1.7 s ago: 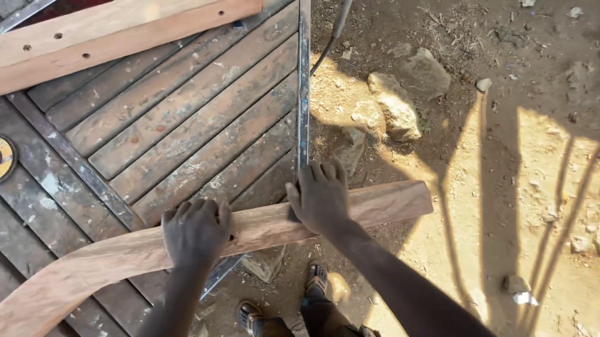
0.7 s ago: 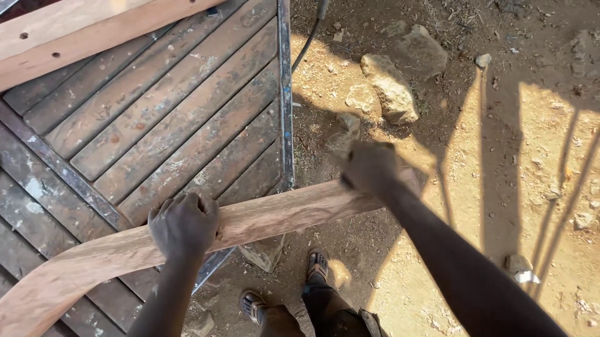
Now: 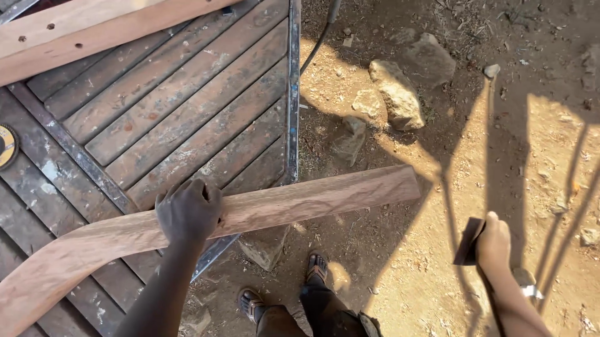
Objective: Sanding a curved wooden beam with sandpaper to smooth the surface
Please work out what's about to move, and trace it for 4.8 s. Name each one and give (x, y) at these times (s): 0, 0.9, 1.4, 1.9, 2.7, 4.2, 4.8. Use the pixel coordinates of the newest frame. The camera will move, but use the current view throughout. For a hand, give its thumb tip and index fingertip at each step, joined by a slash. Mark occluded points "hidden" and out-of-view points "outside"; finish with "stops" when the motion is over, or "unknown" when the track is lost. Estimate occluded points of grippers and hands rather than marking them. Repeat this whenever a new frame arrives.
curved wooden beam: (117, 238) (72, 253) (56, 261) (51, 264) (49, 238) outside (122, 184)
dark folded sandpaper: (469, 242) (338, 180) (234, 213) (149, 214) (138, 182) (263, 84) (290, 111)
left hand: (212, 184)/(206, 199) (72, 316)/(57, 280) (46, 323)/(12, 279) outside/(15, 263) (21, 282)/outside (201, 154)/(184, 144) (242, 96)/(240, 122)
right hand: (490, 220)/(487, 226) (309, 198)/(333, 174) (215, 218)/(238, 201) (140, 228)/(145, 203) (118, 189)/(138, 170) (239, 71)/(267, 43) (279, 92)/(290, 86)

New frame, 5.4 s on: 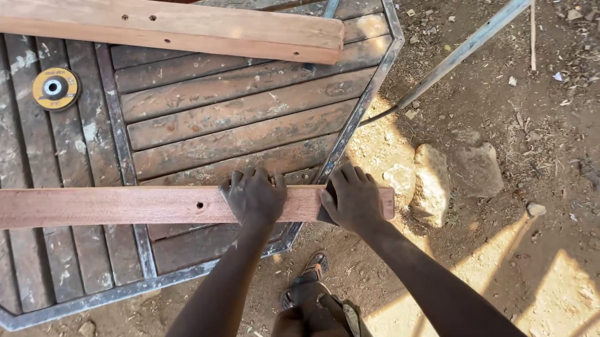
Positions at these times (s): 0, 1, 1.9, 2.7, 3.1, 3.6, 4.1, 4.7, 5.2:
curved wooden beam: (155, 205) (200, 206) (197, 196) (196, 198) (190, 201) (178, 204) (151, 210) (161, 207) (157, 204)
dark folded sandpaper: (327, 204) (405, 183) (361, 168) (348, 169) (294, 192) (307, 196) (295, 199) (302, 175) (338, 169)
left hand: (278, 173)/(268, 187) (277, 168)/(271, 186) (274, 163)/(268, 168) (273, 164)/(267, 167) (269, 163)/(264, 168) (264, 154)/(264, 164) (221, 164)/(212, 171) (217, 161)/(205, 163) (220, 163)/(201, 160)
right hand: (321, 195)/(334, 182) (409, 162)/(412, 151) (354, 173)/(346, 144) (348, 184)/(341, 162) (288, 186)/(288, 162) (302, 186)/(299, 166) (285, 197)/(274, 169) (291, 171)/(286, 151) (327, 163)/(325, 142)

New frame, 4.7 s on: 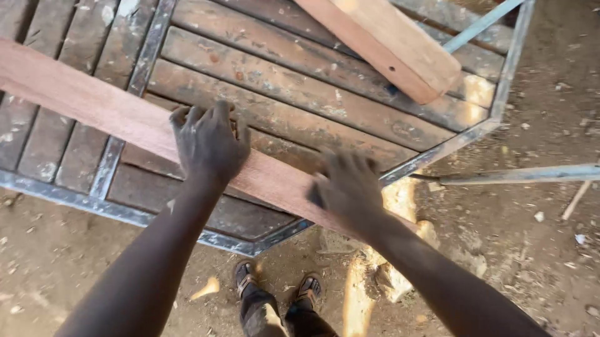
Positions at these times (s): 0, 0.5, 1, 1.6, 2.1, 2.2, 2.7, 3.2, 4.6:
curved wooden beam: (155, 131) (152, 124) (150, 127) (137, 124) (145, 123) (135, 122) (147, 124) (151, 123) (87, 106)
dark folded sandpaper: (319, 192) (358, 210) (355, 218) (335, 200) (352, 197) (305, 178) (372, 207) (418, 219) (387, 167)
left hand: (244, 121)/(230, 114) (245, 124)/(228, 109) (237, 123)/(226, 106) (240, 122)/(227, 107) (243, 120)/(227, 104) (241, 119)/(226, 105) (239, 117)/(228, 116) (242, 121)/(228, 114) (255, 112)/(240, 117)
right hand: (311, 181)/(319, 157) (352, 197)/(362, 174) (349, 196)/(352, 175) (320, 179)/(332, 158) (340, 183)/(354, 168) (293, 159)/(307, 150) (363, 202)/(380, 190) (424, 204)/(436, 206) (352, 177)/(390, 134)

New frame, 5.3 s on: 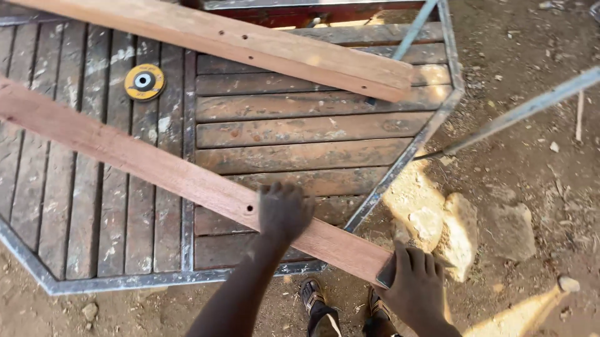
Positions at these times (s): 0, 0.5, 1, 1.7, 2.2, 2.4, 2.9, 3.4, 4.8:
curved wooden beam: (173, 174) (239, 200) (278, 222) (285, 228) (282, 227) (284, 228) (283, 229) (305, 240) (307, 236)
dark folded sandpaper: (388, 271) (388, 254) (490, 277) (408, 292) (404, 293) (398, 285) (457, 308) (428, 298) (419, 296)
left hand: (313, 198)/(298, 202) (389, 225)/(378, 223) (401, 232)/(380, 231) (395, 234)/(377, 232) (393, 237)/(376, 236) (390, 235)/(375, 234) (392, 234)/(376, 233) (402, 234)/(385, 239) (431, 245)/(401, 251)
right hand: (374, 285)/(397, 242) (383, 268)/(397, 227) (470, 276)/(500, 261) (407, 314)/(419, 277) (404, 317)/(416, 281) (400, 303)/(411, 272) (450, 322)/(459, 291) (433, 297)/(439, 278) (432, 275)/(421, 264)

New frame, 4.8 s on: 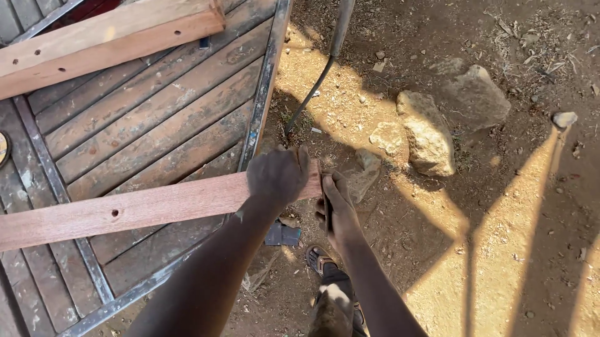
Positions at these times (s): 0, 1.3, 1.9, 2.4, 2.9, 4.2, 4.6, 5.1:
curved wooden beam: (150, 208) (136, 203) (138, 202) (133, 204) (128, 203) (134, 202) (139, 201) (99, 214)
dark folded sandpaper: (327, 208) (329, 212) (331, 210) (328, 187) (333, 202) (328, 184) (326, 193) (332, 199)
left hand: (305, 149)/(293, 173) (299, 149)/(295, 166) (299, 147)/(293, 172) (299, 148)/(293, 170) (300, 148)/(297, 169) (296, 155)/(291, 168) (298, 149)/(293, 167) (294, 142)/(291, 156)
right hand: (325, 179)/(321, 175) (322, 178)/(320, 179) (320, 175)/(321, 179) (317, 156)/(319, 161) (324, 170)/(323, 172) (317, 150)/(319, 155) (320, 162)/(320, 170) (313, 175)/(333, 165)

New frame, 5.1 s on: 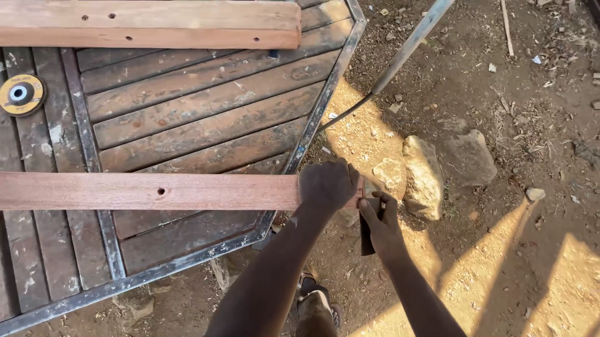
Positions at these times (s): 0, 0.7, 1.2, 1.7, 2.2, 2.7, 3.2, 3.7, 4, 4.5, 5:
curved wooden beam: (155, 192) (106, 200) (84, 194) (85, 191) (60, 193) (80, 188) (80, 190) (82, 188) (89, 189) (55, 199) (47, 203)
dark folded sandpaper: (369, 227) (376, 193) (376, 182) (325, 119) (276, 138) (284, 126) (324, 133) (252, 153) (256, 157) (265, 130) (156, 141)
left hand: (351, 169)/(339, 179) (234, 203)/(199, 158) (228, 196)/(210, 155) (225, 186)/(205, 149) (214, 178)/(198, 143) (223, 177)/(203, 145) (220, 180)/(204, 148) (214, 178)/(202, 147) (224, 173)/(202, 144) (195, 185)/(179, 140) (66, 224)/(33, 194)
right hand: (360, 202)/(373, 195) (355, 170)/(376, 163) (358, 162)/(387, 152) (317, 112)/(322, 110) (245, 150)/(252, 141) (261, 128)/(268, 129) (293, 136)/(297, 128) (213, 182)/(215, 167) (222, 181)/(219, 157) (243, 156)/(227, 143) (124, 171)/(116, 151)

